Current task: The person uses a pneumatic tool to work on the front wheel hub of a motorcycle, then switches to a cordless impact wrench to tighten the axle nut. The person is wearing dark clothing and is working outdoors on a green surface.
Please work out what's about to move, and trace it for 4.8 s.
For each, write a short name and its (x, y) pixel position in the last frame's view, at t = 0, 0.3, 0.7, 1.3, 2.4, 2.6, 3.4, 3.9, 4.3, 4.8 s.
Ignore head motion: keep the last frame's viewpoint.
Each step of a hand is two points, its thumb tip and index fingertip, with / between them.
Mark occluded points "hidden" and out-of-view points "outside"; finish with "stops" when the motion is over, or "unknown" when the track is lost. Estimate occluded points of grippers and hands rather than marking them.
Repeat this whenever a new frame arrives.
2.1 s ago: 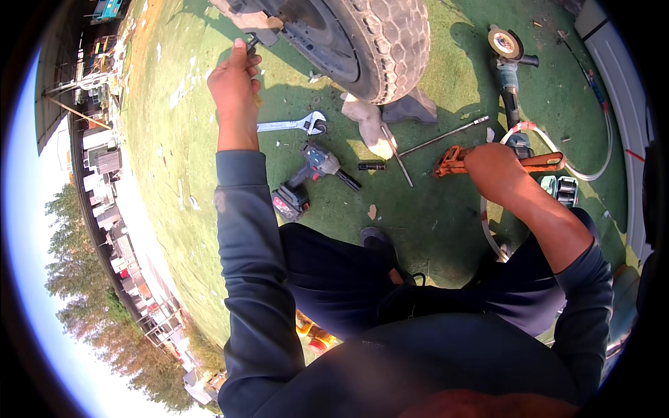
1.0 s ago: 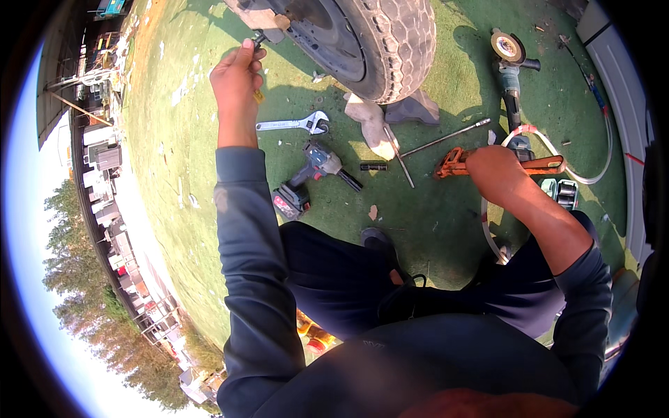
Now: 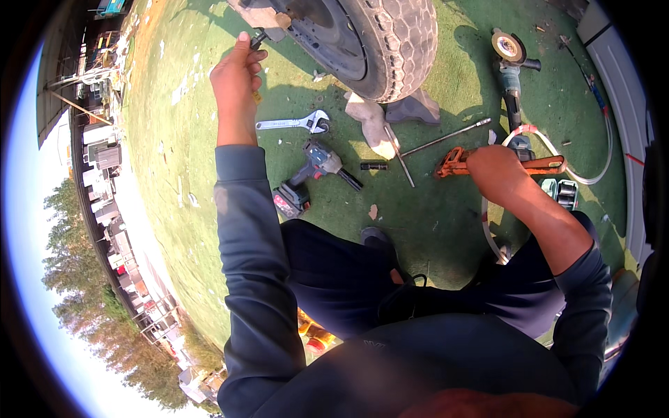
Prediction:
beige cloth rag: (370, 125) (370, 125) (370, 125) (370, 125) (370, 125) (370, 125) (374, 128) (371, 129) (385, 163) (362, 156)
small yellow lighter: (256, 97) (261, 90) hidden hidden (258, 95) (260, 95) hidden hidden (369, 206) (347, 228)
left hand: (249, 39)/(254, 47) (252, 40)/(256, 43) (249, 36)/(256, 42) (263, 43)/(256, 41) (256, 39)/(261, 44) (258, 41)/(259, 42) (368, 112)/(349, 101) (377, 127)/(360, 130) (380, 199)/(377, 172) (314, 179)/(305, 162)

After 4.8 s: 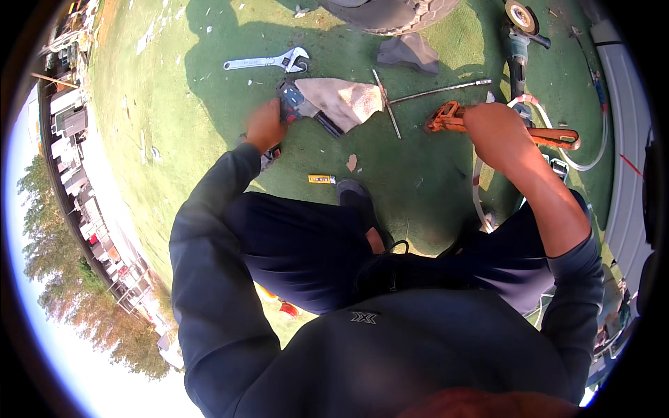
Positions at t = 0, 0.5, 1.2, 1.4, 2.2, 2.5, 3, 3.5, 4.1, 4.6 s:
orange pipe wrench: (502, 129) (498, 122) (493, 119) stops
cordless impact wrench: (282, 117) (237, 108) (214, 82) (195, 74) (177, 61) (183, 59) (188, 56) (191, 57) (190, 58) (185, 65)
left hand: (287, 124)/(277, 106) (251, 107)/(242, 105) (224, 52)/(222, 64) (208, 47)/(207, 54) (191, 35)/(171, 54) (193, 34)/(180, 51) (200, 35)/(192, 46) (203, 33)/(195, 43) (203, 29)/(193, 45) (193, 38)/(188, 54)
right hand: (486, 134)/(482, 133) (482, 130)/(478, 130) (475, 129)/(467, 126) stops

